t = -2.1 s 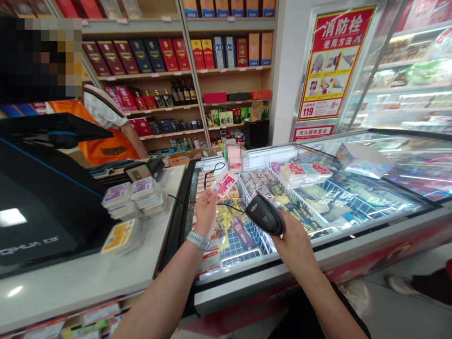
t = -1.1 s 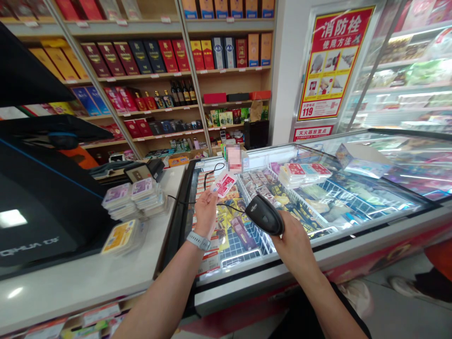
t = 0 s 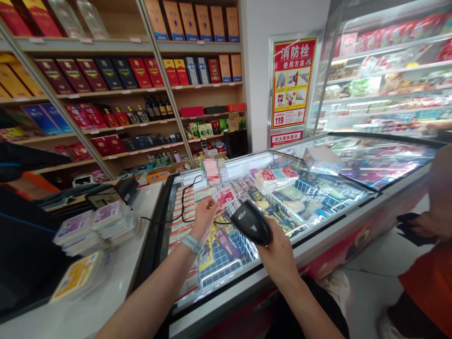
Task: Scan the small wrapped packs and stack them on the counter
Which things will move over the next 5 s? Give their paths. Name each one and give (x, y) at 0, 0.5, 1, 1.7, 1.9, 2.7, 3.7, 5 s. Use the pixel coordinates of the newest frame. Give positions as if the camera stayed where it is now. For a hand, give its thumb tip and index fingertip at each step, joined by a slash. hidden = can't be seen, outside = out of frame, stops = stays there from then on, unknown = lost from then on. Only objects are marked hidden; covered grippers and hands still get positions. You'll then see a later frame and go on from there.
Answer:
black barcode scanner: (251, 223) (260, 226) (262, 228) (260, 228) (260, 227) (246, 234) (248, 236) (251, 235)
red wrapped pack: (225, 198) (244, 187) (252, 190) stops
yellow wrapped pack: (76, 276) (76, 276) (76, 276) (76, 276) (76, 276) (76, 276) (81, 272) (212, 239)
left hand: (222, 202)/(221, 201) (245, 193)/(250, 189) (255, 197)/(256, 196) (255, 198)/(256, 195) (256, 199)/(256, 192) (215, 226)/(216, 210) (86, 287)/(78, 272) (207, 232)/(211, 222)
right hand: (260, 236)/(258, 220) (266, 238)/(263, 223) (269, 237)/(265, 223) (267, 239)/(263, 223) (267, 238)/(264, 223) (256, 244)/(252, 227) (257, 246)/(253, 230) (260, 246)/(256, 229)

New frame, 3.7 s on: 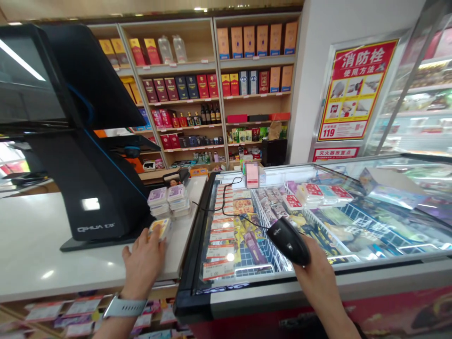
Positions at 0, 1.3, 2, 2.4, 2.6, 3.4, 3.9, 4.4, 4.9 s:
black barcode scanner: (288, 242) (293, 242) (293, 242) (293, 241) (292, 241) (291, 225) (280, 228) stops
yellow wrapped pack: (159, 228) (249, 236) (253, 238) (247, 208) (251, 206) (242, 194) stops
left hand: (161, 239)/(157, 227) (246, 228)/(250, 221) (254, 253)/(257, 225) (238, 201)/(247, 200) (242, 203)/(247, 200) (237, 201)/(236, 198) stops
right hand: (298, 255)/(295, 238) (302, 255)/(299, 238) (301, 253)/(300, 237) (300, 252)/(299, 237) (300, 253)/(299, 236) (296, 237)/(297, 224) (289, 242)/(286, 228) stops

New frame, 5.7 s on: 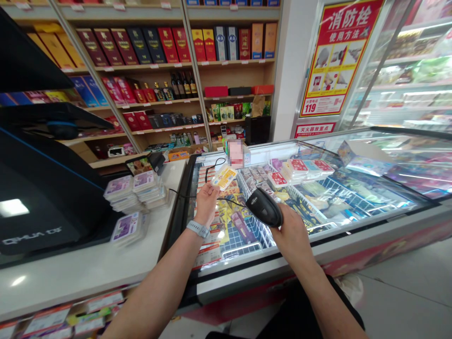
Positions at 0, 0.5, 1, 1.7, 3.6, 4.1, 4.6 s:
black barcode scanner: (264, 207) (264, 208) (264, 207) (265, 208) (283, 213) (282, 213) (279, 214)
yellow wrapped pack: (225, 177) (225, 178) (225, 177) (227, 179) (278, 176) stops
left hand: (221, 187)/(217, 185) (221, 187)/(217, 184) (221, 187)/(216, 185) (222, 188)/(218, 186) (277, 185)/(279, 184) (278, 186)/(281, 181) (273, 189)/(274, 180)
right hand: (276, 222)/(271, 209) (275, 221)/(271, 209) (275, 222)/(271, 210) (276, 222)/(272, 207) (291, 225)/(289, 211) (290, 226)/(288, 211) (288, 229)/(286, 211)

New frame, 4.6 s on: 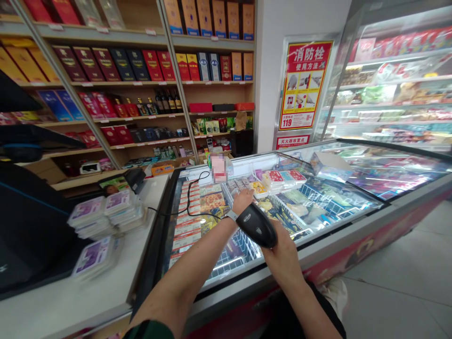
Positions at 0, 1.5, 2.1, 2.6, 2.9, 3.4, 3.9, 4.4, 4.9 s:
black barcode scanner: (256, 226) (248, 237) stops
purple wrapped pack: (93, 255) (93, 255) (116, 247) (135, 240) (132, 234) (177, 213) (196, 207) (187, 212) (195, 205)
blue wrapped pack: hidden hidden hidden (136, 248) (132, 247) (124, 245) stops
left hand: (254, 201)/(254, 192) (145, 244)/(140, 228) (130, 252)/(117, 238) (132, 250)/(135, 232) (130, 243)/(130, 230) (180, 223)/(177, 215) (194, 216)/(195, 209) (175, 204)/(195, 213) (174, 203)/(196, 207)
right hand: (265, 240)/(262, 222) (261, 248)/(254, 230) stops

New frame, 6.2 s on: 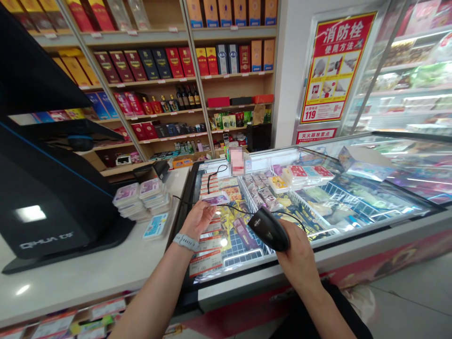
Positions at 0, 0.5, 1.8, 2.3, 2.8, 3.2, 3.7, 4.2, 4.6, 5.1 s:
black barcode scanner: (269, 230) (269, 230) (268, 220) (257, 220) stops
purple wrapped pack: (215, 199) (216, 199) (217, 197) (219, 191) stops
left hand: (212, 205)/(209, 197) (209, 198)/(210, 196) (219, 200)/(216, 189) (216, 197)/(213, 191) stops
right hand: (283, 242)/(275, 224) (283, 242)/(276, 224) (280, 233)/(275, 215) (271, 230)/(264, 217) stops

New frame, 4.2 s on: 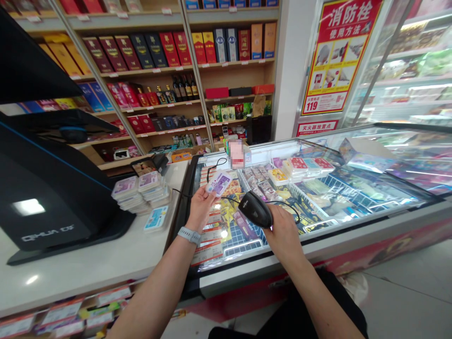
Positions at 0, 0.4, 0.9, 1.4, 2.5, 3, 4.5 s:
black barcode scanner: (256, 210) (256, 210) (256, 211) (257, 212) (264, 214) (269, 214) (273, 218)
purple wrapped pack: (220, 183) (220, 184) (219, 183) (219, 184) (235, 184) (263, 171) (280, 174)
left hand: (217, 191)/(214, 186) (218, 191)/(214, 186) (218, 191)/(214, 186) (218, 191)/(214, 186) (233, 194)/(229, 187) (258, 177)/(259, 170) (273, 188)/(275, 175)
right hand: (268, 221)/(263, 210) (268, 221)/(263, 210) (269, 222)/(263, 211) (269, 223)/(263, 210) (279, 227)/(273, 210) (285, 230)/(277, 212) (288, 233)/(281, 212)

